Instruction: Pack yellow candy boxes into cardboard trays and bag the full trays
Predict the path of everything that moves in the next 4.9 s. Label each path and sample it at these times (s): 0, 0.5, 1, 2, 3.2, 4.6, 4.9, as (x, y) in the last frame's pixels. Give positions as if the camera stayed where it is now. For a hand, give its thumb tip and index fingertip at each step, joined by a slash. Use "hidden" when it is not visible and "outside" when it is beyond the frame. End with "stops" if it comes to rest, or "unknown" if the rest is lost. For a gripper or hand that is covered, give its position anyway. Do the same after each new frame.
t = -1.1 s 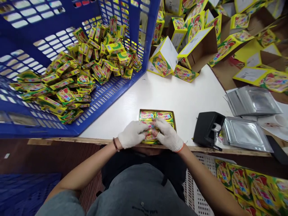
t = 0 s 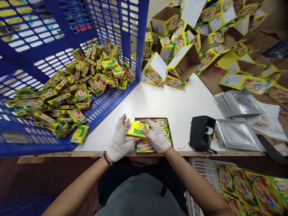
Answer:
handful of yellow candy boxes: (137, 129) (138, 127) (136, 129) (123, 135) (143, 124) stops
small yellow candy box: (80, 134) (80, 134) (80, 134) (80, 134) (80, 134) (91, 130) (151, 128)
left hand: (136, 137)/(131, 120) (135, 128)/(130, 117) (131, 128)/(139, 128) (112, 125)/(122, 131) (136, 126)/(132, 116) (97, 132)/(94, 127) (150, 138)/(150, 136)
right hand: (140, 128)/(139, 122) (149, 135)/(148, 112) (143, 123)/(142, 117) (144, 125)/(140, 122) (141, 118)/(139, 121) (150, 128)/(153, 116) (152, 128)/(148, 122)

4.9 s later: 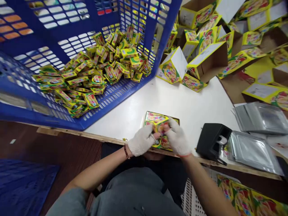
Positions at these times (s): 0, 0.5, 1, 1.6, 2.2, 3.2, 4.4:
small yellow candy box: (160, 124) (170, 121) (170, 121) (170, 121) (170, 121) hidden hidden
small yellow candy box: (91, 101) (85, 101) (121, 102) (175, 120) (173, 129) (167, 129) (167, 129)
small yellow candy box: hidden hidden (100, 78) (100, 78) (100, 78) (102, 78) (167, 119)
left hand: (160, 133)/(159, 131) (104, 103)/(99, 98) (119, 107)/(120, 105) (143, 120)/(146, 115) (127, 105)/(128, 102) (106, 79)/(105, 80) (163, 125)/(166, 117)
right hand: (164, 124)/(160, 117) (162, 138)/(162, 138) (170, 128)/(166, 128) (177, 118)/(174, 109) (181, 129)/(181, 123) (166, 135)/(161, 128) (165, 116)/(163, 110)

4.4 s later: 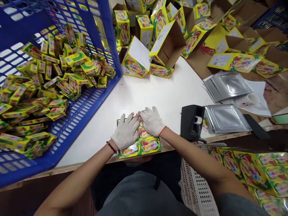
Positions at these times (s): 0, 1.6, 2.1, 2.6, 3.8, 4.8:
clear plastic cover: (226, 118) (226, 118) (208, 116) (169, 112) (140, 136) (141, 138)
left hand: (141, 131)/(142, 120) (146, 134)/(144, 120) (147, 134)/(145, 119) (99, 125)/(99, 98) (155, 120)/(155, 112) (155, 120)/(157, 113)

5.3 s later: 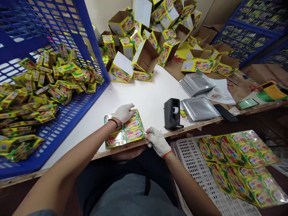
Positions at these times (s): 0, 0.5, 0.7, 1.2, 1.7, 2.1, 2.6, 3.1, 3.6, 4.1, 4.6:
strip of clear tape: hidden hidden hidden hidden hidden (181, 129) (178, 135) (143, 119) (142, 122) hidden hidden
left hand: (133, 111)/(134, 106) (136, 115)/(139, 113) (140, 120)/(140, 112) (144, 127)/(141, 112) (144, 126)/(141, 110) (145, 126)/(141, 111) (144, 126)/(141, 111) (144, 126)/(141, 112) (140, 120)/(141, 112) (135, 121)/(138, 113) (115, 149)/(120, 140)
right hand: (144, 135)/(147, 133) (143, 136)/(148, 136) (144, 136)/(148, 136) (154, 135)/(156, 137) (179, 120)/(178, 123) (182, 131)/(183, 134) (175, 135)/(178, 140) (142, 123)/(147, 123) (140, 125)/(142, 125) (136, 144)/(135, 128) (122, 149)/(116, 140)

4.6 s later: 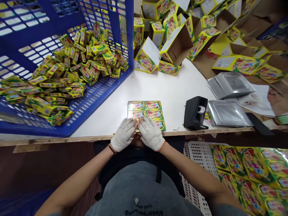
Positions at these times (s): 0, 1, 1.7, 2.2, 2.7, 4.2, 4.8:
cardboard tray of candy boxes: (146, 116) (150, 106) (151, 108) (151, 108) (151, 108) (153, 101) (152, 101)
clear plastic cover: (146, 115) (150, 105) (151, 107) (151, 107) (151, 107) (153, 100) (153, 100)
strip of clear tape: hidden (203, 130) (158, 129) (153, 127) (153, 125) hidden hidden
strip of clear tape: hidden hidden hidden hidden hidden (201, 118) (198, 132)
left hand: (134, 133)/(139, 125) (139, 122)/(146, 120) (139, 125)/(145, 124) (146, 126)/(149, 123) (151, 124)/(151, 122) (145, 117)/(149, 118) (145, 117)/(149, 118)
right hand: (140, 134)/(135, 125) (205, 128)/(199, 132) (159, 129)/(158, 129) (154, 129)/(153, 128) (156, 128)/(153, 126) (206, 117)/(203, 120) (199, 129)/(197, 133)

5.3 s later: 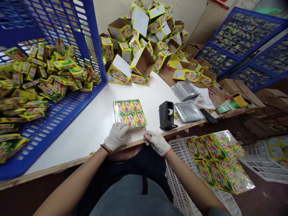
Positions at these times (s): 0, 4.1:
empty yellow cardboard tray: (142, 62) (130, 99)
left hand: (124, 131)/(128, 131) (116, 118)/(116, 113)
right hand: (146, 136)/(146, 136) (130, 94)/(127, 92)

